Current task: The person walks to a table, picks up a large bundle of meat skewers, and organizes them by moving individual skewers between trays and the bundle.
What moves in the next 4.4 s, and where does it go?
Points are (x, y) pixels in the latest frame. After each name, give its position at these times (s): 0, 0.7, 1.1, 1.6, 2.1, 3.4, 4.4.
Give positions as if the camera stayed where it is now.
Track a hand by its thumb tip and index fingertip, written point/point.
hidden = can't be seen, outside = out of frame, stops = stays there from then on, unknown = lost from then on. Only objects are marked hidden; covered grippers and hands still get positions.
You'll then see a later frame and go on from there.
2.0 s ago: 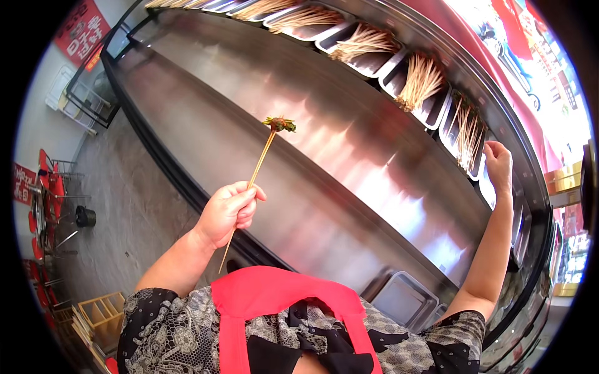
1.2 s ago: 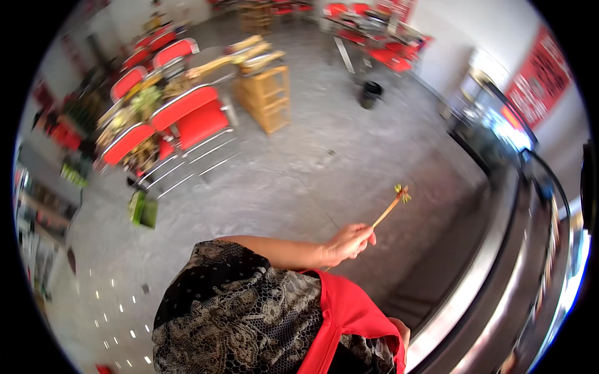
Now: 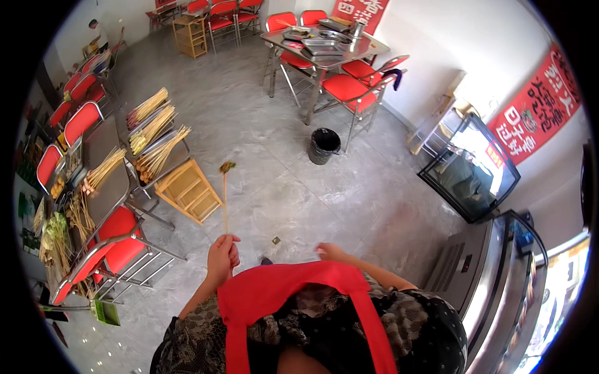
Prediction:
skewer with meat and green vegetable: (226, 210) (267, 83) (261, 62) (283, 34) (296, 36) (298, 26) (298, 26)
left hand: (233, 235)/(240, 241) (259, 95)/(263, 98) (248, 70)/(251, 72) (238, 38)/(240, 41) (214, 57)/(213, 60) (280, 16)/(279, 18) (337, 29)/(348, 26)
right hand: (322, 255)/(319, 251) (313, 138)/(313, 145) (253, 62)/(251, 65) (284, 32)/(282, 32) (297, 35)/(296, 35) (303, 17)/(301, 18) (305, 16)/(305, 17)

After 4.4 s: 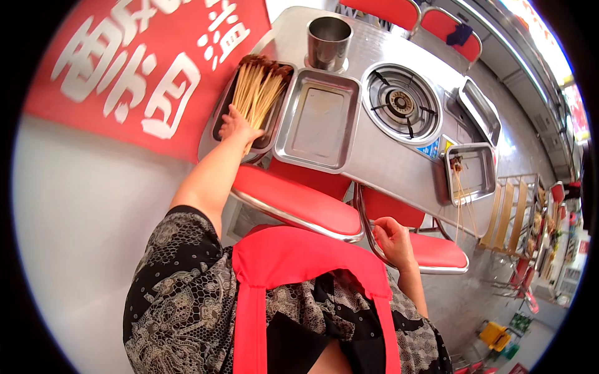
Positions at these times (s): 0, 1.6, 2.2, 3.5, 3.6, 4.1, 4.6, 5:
large bundle of meat skewers: (255, 98) (313, 89) (323, 97) (312, 102) (311, 103) (342, 123) (329, 113) (314, 100)
single meat skewer: hidden hidden hidden hidden hidden (315, 125) (382, 137) (469, 194)
left hand: (262, 134)/(228, 106) (302, 91)/(310, 64) (334, 81)/(333, 72) (269, 77)/(265, 68) (262, 80)/(257, 71) (305, 123)/(295, 119) (280, 96)/(274, 85) (254, 66)/(251, 58)
right hand: (377, 226)/(377, 224) (301, 90)/(303, 74) (341, 66)/(342, 49) (358, 126)/(355, 130) (345, 136)/(341, 138) (321, 121)/(321, 130) (397, 140)/(394, 142) (458, 175)/(460, 175)

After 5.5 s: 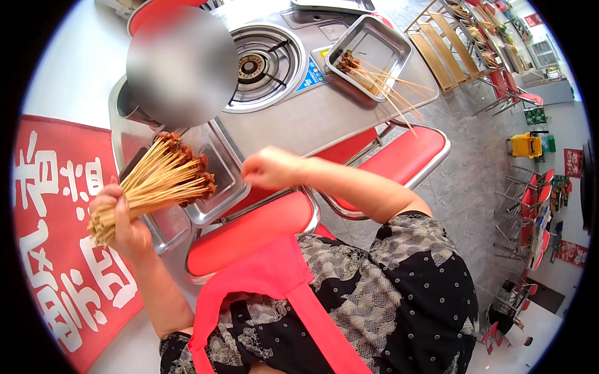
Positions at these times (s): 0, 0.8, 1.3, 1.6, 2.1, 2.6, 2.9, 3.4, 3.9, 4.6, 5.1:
large bundle of meat skewers: (156, 187) (162, 179) (195, 203) (202, 185) (183, 193) (174, 186) (178, 205) (174, 220) (179, 188) (169, 169) (144, 167)
left hand: (120, 202)/(111, 202) (139, 176)/(132, 176) (242, 244)/(235, 235) (246, 234)/(254, 224) (202, 227)/(218, 211) (196, 226)/(203, 207) (214, 243)/(213, 234) (225, 274)/(220, 279) (215, 229)/(214, 230) (137, 170)/(137, 166) (101, 210)/(102, 200)
right hand: (253, 178)/(251, 175) (243, 225)/(247, 227) (198, 175)/(186, 205) (209, 187)/(198, 197) (189, 222)/(180, 214) (179, 221)/(172, 211) (187, 248)/(174, 232) (185, 262)/(185, 247) (230, 224)/(234, 196) (324, 213)/(319, 208) (334, 208)/(329, 204)

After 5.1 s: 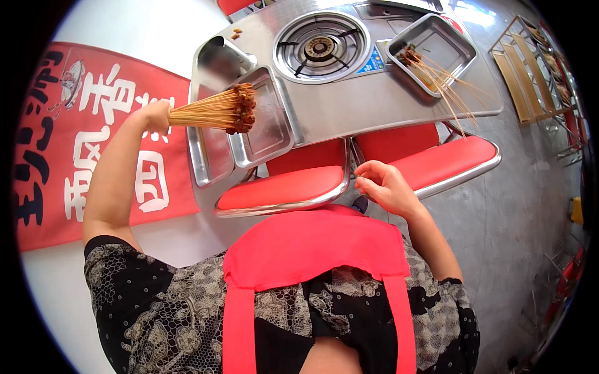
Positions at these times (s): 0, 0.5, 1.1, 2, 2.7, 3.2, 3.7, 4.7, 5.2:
large bundle of meat skewers: (204, 113) (218, 114) (215, 114) (224, 151) (229, 145) (232, 143) (224, 147) (221, 154) (220, 151)
pair of meat skewers: hidden hidden hidden hidden hidden (241, 143) (240, 145) (241, 94) (256, 146)
left hand: (157, 137)/(162, 130) (199, 97)/(197, 97) (187, 105)/(189, 104) (255, 189)/(259, 191) (264, 197)/(262, 198) (263, 196)/(261, 196) (251, 195)/(256, 197) (251, 197)/(253, 201) (257, 186)/(257, 190)
right hand: (357, 183)/(355, 180) (337, 201)/(337, 195) (336, 202)/(337, 193) (243, 169)/(248, 156) (237, 121)/(249, 115) (235, 122)/(237, 121) (238, 149)/(238, 153) (236, 65)/(231, 80) (248, 131)/(247, 139)

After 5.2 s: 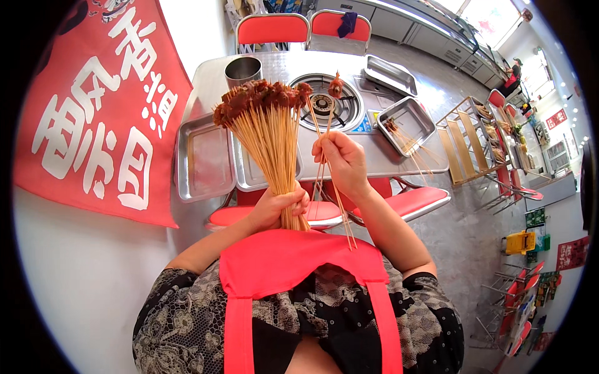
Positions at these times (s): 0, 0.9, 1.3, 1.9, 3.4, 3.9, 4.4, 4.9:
large bundle of meat skewers: (273, 151) (284, 145) (272, 146) (274, 147) (290, 149) stops
pair of meat skewers: (326, 154) (356, 114) (447, 117) (307, 149) hidden hidden hidden hidden
left hand: (303, 191)/(299, 195) (313, 196)/(312, 186) (300, 192)/(298, 184) (300, 193)/(302, 184) (308, 214)/(304, 207) (308, 212)/(306, 206) (310, 207)/(310, 201) (298, 195)/(306, 201)
right hand: (324, 141)/(318, 147) (347, 118)/(347, 115) (438, 104)/(433, 110) (305, 135)/(314, 142) (354, 93)/(348, 91) (349, 116)/(349, 112) (316, 121)/(314, 124) (327, 117)/(319, 124)

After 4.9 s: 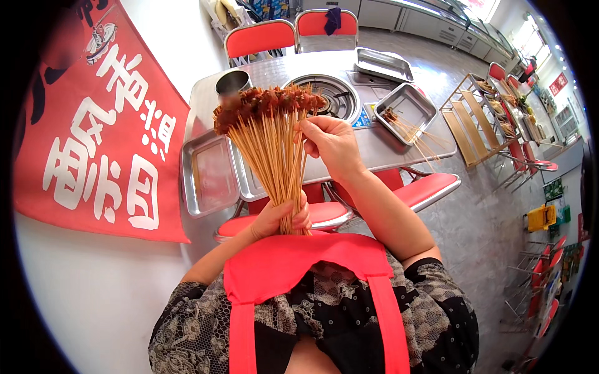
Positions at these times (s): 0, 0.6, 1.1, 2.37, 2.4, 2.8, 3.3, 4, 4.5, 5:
single meat skewer: (299, 154) (320, 154) (300, 149) hidden hidden hidden hidden hidden hidden hidden
left hand: (289, 200)/(301, 205) (303, 202)/(303, 203) (301, 190)/(302, 188) (302, 197)/(297, 200) (302, 198)/(298, 201) (304, 201)/(300, 201) (304, 198)/(301, 198) (304, 203)/(302, 201) (308, 202)/(304, 204) (305, 196)/(300, 200)
right hand: (306, 118)/(300, 127) (315, 110)/(309, 121) (294, 117)/(290, 124) (307, 94)/(303, 99) (306, 96)/(302, 99) (334, 68)/(321, 56) (333, 72)/(320, 69) (315, 103)/(311, 107) (331, 94)/(329, 97) (282, 125)/(288, 125)

